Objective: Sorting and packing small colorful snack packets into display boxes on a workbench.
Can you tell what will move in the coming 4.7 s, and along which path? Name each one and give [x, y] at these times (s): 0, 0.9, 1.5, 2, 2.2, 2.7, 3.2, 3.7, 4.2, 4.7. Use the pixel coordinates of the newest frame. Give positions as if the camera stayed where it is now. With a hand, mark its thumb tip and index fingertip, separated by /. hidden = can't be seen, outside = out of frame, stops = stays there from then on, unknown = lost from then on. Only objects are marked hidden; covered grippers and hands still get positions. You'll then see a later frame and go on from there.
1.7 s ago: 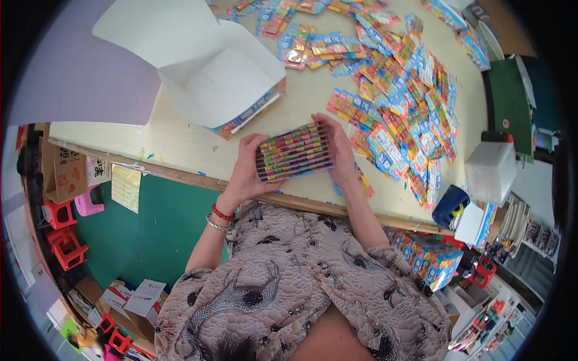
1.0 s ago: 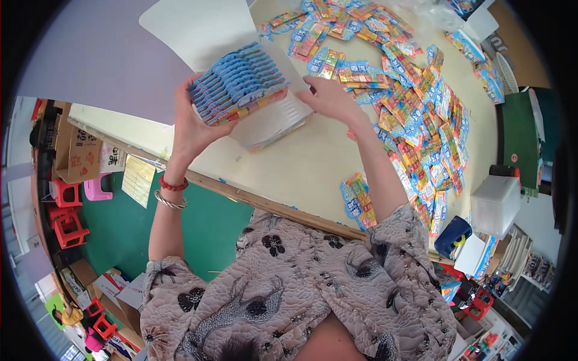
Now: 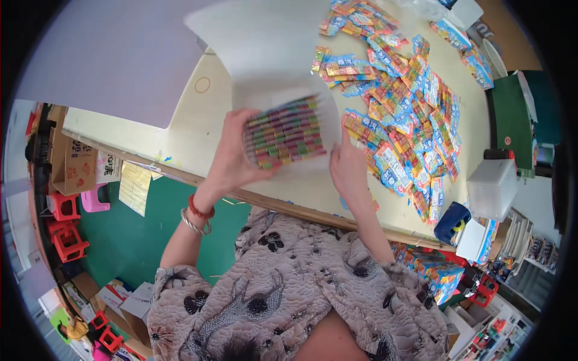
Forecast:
blue cardboard display box: [287, 122] [288, 117] [289, 118] [289, 118] [285, 118] [301, 81] stops
stack of colorful snack packets: [285, 133] [296, 130] [292, 133] [298, 142] [296, 142] [305, 101] [309, 98] stops
left hand: [276, 165]/[258, 111] [277, 155]/[275, 102] [279, 148]/[280, 111] [281, 174]/[290, 116] [266, 159]/[291, 117] [277, 124]/[302, 74] [383, 119]/[380, 90] [373, 103]/[367, 88] [377, 94]/[359, 85] [388, 79]/[387, 79]
right hand: [334, 149]/[339, 132] [336, 130]/[341, 117] [322, 150]/[338, 119] [331, 130]/[340, 116] [322, 138]/[327, 119] [337, 94]/[340, 81] [394, 96]/[419, 100] [393, 103]/[397, 101] [392, 99]/[400, 99] [395, 88]/[397, 85]

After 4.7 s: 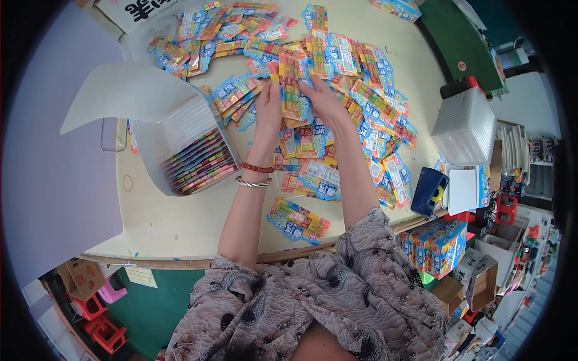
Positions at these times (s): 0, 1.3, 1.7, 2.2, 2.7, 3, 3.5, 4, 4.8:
stack of colorful snack packets: [293, 88] [288, 152] [269, 237] [275, 244] [284, 231] [286, 229] [291, 225] [292, 236] [290, 233]
colorful snack packet: [298, 220] [298, 220] [298, 220] [287, 215] [293, 200] [299, 213] [293, 216] hidden hidden
colorful snack packet: hidden hidden [303, 155] [303, 155] [303, 155] [303, 155] [303, 155] [303, 155] [317, 180]
left hand: [277, 84]/[280, 80] [293, 164]/[262, 135] [262, 249]/[261, 217] [257, 252]/[255, 238] [273, 243]/[263, 220] [272, 241]/[264, 214] [280, 235]/[250, 197] [279, 242]/[273, 225] [283, 240]/[277, 222]
right hand: [298, 83]/[302, 75] [298, 174]/[303, 137] [279, 249]/[268, 227] [294, 219]/[297, 197] [301, 209]/[300, 187] [345, 210]/[338, 192] [327, 214]/[312, 209] [319, 222]/[311, 225] [317, 193]/[318, 179]

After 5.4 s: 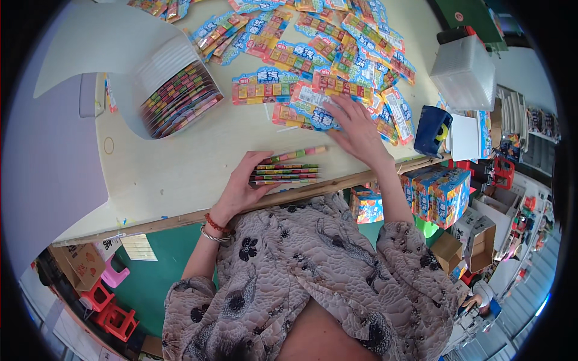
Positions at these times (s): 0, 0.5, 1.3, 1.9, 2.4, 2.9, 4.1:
stack of colorful snack packets: [285, 172] [288, 173] [293, 167] [297, 165] [293, 169] [292, 170] [295, 165]
colorful snack packet: [342, 87] [342, 87] [335, 84] [318, 108] [317, 105] [309, 119] hidden
left hand: [278, 185]/[272, 153] [276, 184]/[273, 155] [276, 183]/[277, 152] [279, 180]/[280, 151] [278, 185]/[277, 155] [278, 185]/[277, 154] [281, 185]/[280, 139]
right hand: [335, 133]/[329, 105] [336, 122]/[332, 104] [338, 104]/[344, 87] [326, 123]/[331, 106] [318, 128]/[331, 113] [320, 134]/[328, 107] [342, 114]/[342, 96]

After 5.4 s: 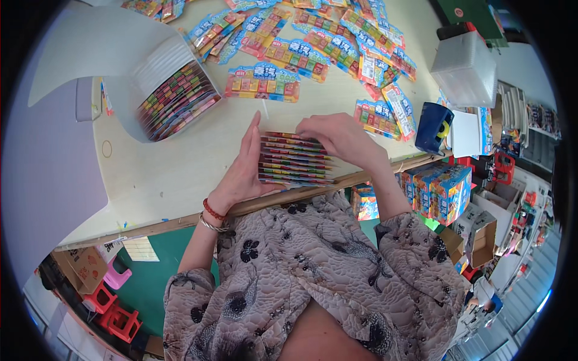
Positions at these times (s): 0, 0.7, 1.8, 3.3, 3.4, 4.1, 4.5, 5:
stack of colorful snack packets: [294, 160] [292, 149] [289, 146] [294, 158] [294, 157] [139, 61] [154, 57] [160, 50]
left hand: [285, 183]/[260, 118] [285, 177]/[245, 112] [285, 177]/[242, 113] [280, 181]/[267, 128] [279, 180]/[266, 129] [137, 92]/[105, 59] [155, 83]/[125, 53] [153, 67]/[137, 45]
right hand: [313, 131]/[303, 123] [348, 143]/[328, 106] [326, 134]/[318, 113] [323, 181]/[321, 130] [324, 180]/[321, 130] [178, 63]/[146, 26] [189, 56]/[158, 23] [197, 49]/[165, 18]

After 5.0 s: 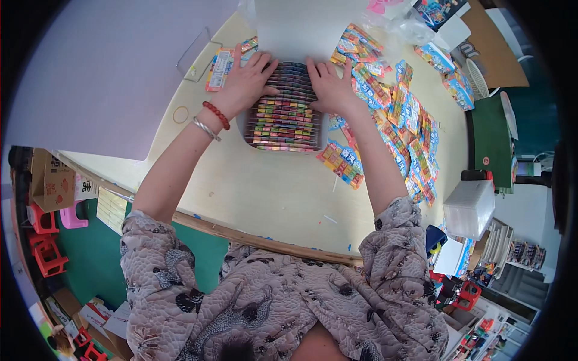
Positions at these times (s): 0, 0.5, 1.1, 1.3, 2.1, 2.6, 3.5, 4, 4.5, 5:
blue cardboard display box: [285, 106] [285, 131] [279, 182] [277, 183] [286, 188] [287, 192] [279, 181] [281, 182] [283, 176] [289, 162]
stack of colorful snack packets: [284, 126] [278, 154] [270, 203] [270, 205] [276, 209] [279, 211] [269, 202] [269, 201] [274, 197] [285, 187]
stack of colorful snack packets: [289, 81] [290, 104] [288, 155] [286, 156] [294, 164] [298, 167] [293, 159] [295, 159] [293, 150] [291, 137]
left hand: [276, 90]/[277, 60] [241, 122]/[244, 103] [239, 181]/[233, 160] [234, 185]/[230, 161] [249, 179]/[248, 165] [253, 187]/[248, 169] [299, 247]/[305, 228] [293, 246]/[295, 225] [296, 241]/[302, 220] [261, 113]/[260, 100]
right hand: [311, 104]/[310, 60] [330, 136]/[340, 107] [319, 145]/[314, 138] [314, 143]/[310, 140] [291, 129]/[281, 122] [266, 166]/[261, 158] [328, 207]/[328, 200] [313, 200]/[343, 165] [324, 151]/[326, 149] [321, 119]/[318, 112]

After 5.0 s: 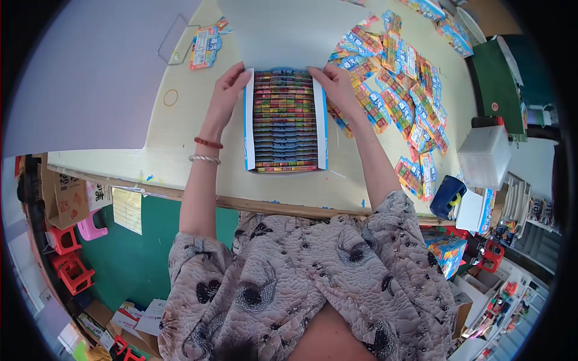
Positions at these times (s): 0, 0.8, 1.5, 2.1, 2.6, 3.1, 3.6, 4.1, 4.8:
blue cardboard display box: [285, 120] [290, 124] [290, 127] [288, 123] [286, 122] [283, 125] [290, 126] [292, 126] [299, 125]
left hand: [249, 76]/[246, 65] [255, 171]/[259, 136] [251, 172]/[254, 156] [284, 181]/[301, 161] [283, 179]/[300, 169] [281, 186]/[299, 172] [282, 176]/[303, 165] [286, 174]/[302, 162] [297, 176]/[311, 165]
right hand: [311, 71]/[308, 66] [321, 168]/[315, 131] [324, 172]/[318, 152] [326, 173]/[316, 161] [311, 176]/[310, 168] [310, 182]/[306, 176] [447, 206]/[448, 209] [445, 223]/[441, 223] [328, 184]/[323, 187]

